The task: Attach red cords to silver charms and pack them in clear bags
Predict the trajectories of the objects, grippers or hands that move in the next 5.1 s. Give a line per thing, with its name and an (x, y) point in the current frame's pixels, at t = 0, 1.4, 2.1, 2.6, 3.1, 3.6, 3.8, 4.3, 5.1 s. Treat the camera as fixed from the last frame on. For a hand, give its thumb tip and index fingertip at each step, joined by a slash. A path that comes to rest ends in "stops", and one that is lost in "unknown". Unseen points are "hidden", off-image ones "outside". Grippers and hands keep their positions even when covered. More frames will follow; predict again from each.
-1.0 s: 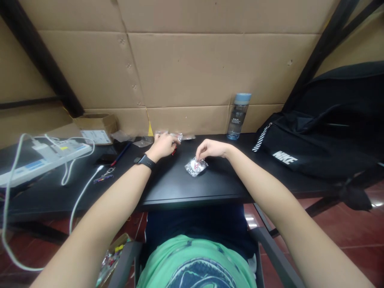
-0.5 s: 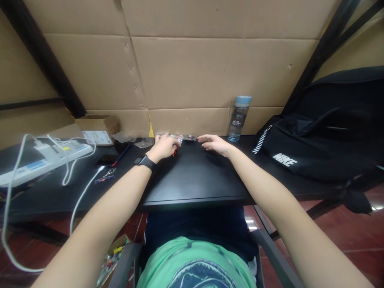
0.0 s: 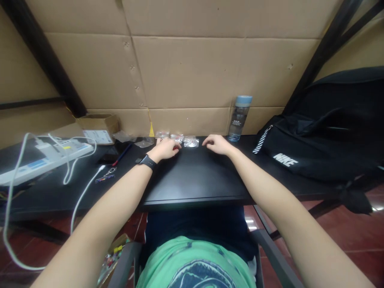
empty clear bag: (145, 143) (145, 143) (145, 143) (145, 143) (148, 141) (150, 141) (151, 140) (188, 135) (192, 147)
left hand: (177, 150)/(180, 150) (179, 142)/(175, 137) (166, 149)/(175, 145) (169, 149)/(178, 145) (151, 145)/(149, 140) (156, 147)/(157, 144) (150, 145)/(153, 142) (180, 139)/(187, 138) (193, 154)/(194, 155)
right hand: (207, 146)/(202, 146) (195, 145)/(197, 143) (215, 153)/(208, 145) (221, 153)/(214, 146) (221, 152)/(214, 145) (220, 152)/(214, 144) (220, 151)/(214, 144) (219, 150)/(214, 143) (218, 152)/(212, 145)

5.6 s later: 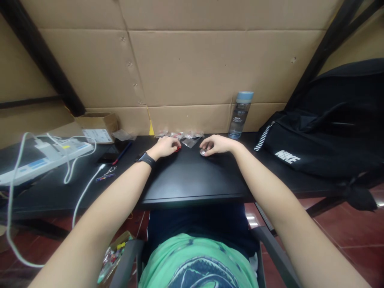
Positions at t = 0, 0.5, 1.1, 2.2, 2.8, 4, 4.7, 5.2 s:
red cord: (179, 149) (179, 149) hidden hidden hidden (190, 144) stops
silver charm: (203, 153) (198, 158) (200, 159) (203, 150) (201, 150) (193, 142) stops
left hand: (175, 147)/(180, 147) (180, 149)/(180, 148) (183, 144)/(184, 146) (188, 148)/(188, 148) (190, 150)/(190, 150) (193, 145)/(191, 146) stops
right hand: (206, 155)/(201, 148) (206, 158)/(200, 151) (203, 164)/(196, 157) (202, 149)/(200, 147) (203, 154)/(198, 147) (194, 147)/(192, 138) (192, 149)/(187, 141) (192, 150)/(187, 143)

